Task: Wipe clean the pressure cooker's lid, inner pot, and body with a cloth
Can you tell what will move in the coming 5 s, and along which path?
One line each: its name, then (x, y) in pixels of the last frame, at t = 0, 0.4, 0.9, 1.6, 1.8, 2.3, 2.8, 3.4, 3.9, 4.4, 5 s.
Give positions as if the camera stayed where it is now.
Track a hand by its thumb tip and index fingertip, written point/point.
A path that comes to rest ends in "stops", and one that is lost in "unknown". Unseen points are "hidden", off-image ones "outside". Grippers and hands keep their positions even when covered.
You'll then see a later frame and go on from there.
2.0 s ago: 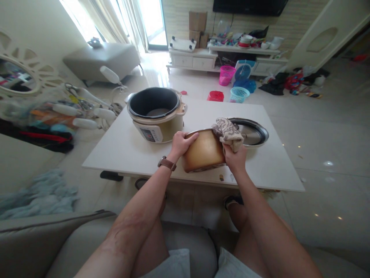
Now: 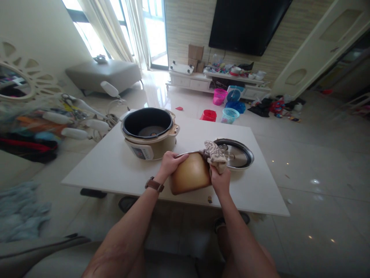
patterned cream cloth: (216, 154) (204, 162) (219, 156) (200, 164) (215, 156) (215, 156) (204, 159) (219, 155) (199, 164) (219, 155) (198, 164)
right hand: (210, 163)/(212, 158) (203, 174)/(204, 158) (212, 163)/(214, 157) (201, 176)/(199, 160) (210, 164)/(213, 155) (210, 163)/(213, 155) (203, 170)/(204, 156) (213, 161)/(215, 157) (200, 177)/(197, 161) (213, 162)/(215, 157) (199, 177)/(196, 161)

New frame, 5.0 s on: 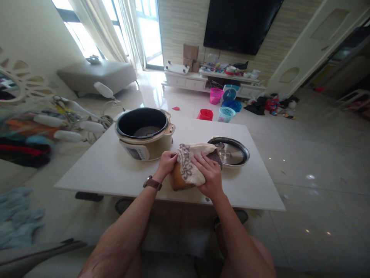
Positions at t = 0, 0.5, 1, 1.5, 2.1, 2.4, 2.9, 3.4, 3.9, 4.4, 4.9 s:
patterned cream cloth: (194, 162) (214, 153) (200, 159) (215, 154) (209, 154) (190, 165) (212, 153) (207, 154) (200, 155) (209, 154) (196, 157)
right hand: (195, 175)/(191, 159) (209, 160)/(211, 155) (198, 173)/(196, 158) (209, 160)/(210, 156) (205, 164)/(208, 152) (193, 178)/(187, 164) (206, 160)/(209, 155) (203, 162)/(206, 152) (197, 167)/(199, 153) (204, 161)/(206, 156) (194, 171)/(193, 157)

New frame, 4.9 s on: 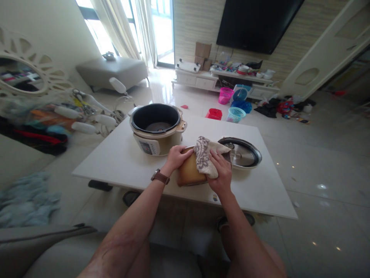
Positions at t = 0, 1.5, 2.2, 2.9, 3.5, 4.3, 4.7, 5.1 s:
patterned cream cloth: (208, 155) (204, 158) (224, 153) (208, 157) (222, 152) (218, 153) (221, 152) (214, 153)
right hand: (205, 169)/(206, 154) (203, 171)/(201, 157) (218, 159)/(221, 153) (207, 172)/(206, 156) (217, 160)/(220, 154) (214, 162)/(218, 150) (216, 159)/(219, 154) (211, 165)/(213, 152)

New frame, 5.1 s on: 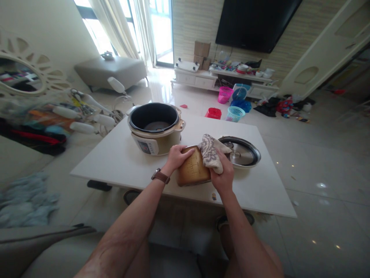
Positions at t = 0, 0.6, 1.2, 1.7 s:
right hand: (209, 164)/(212, 151) (213, 158)/(217, 149) stops

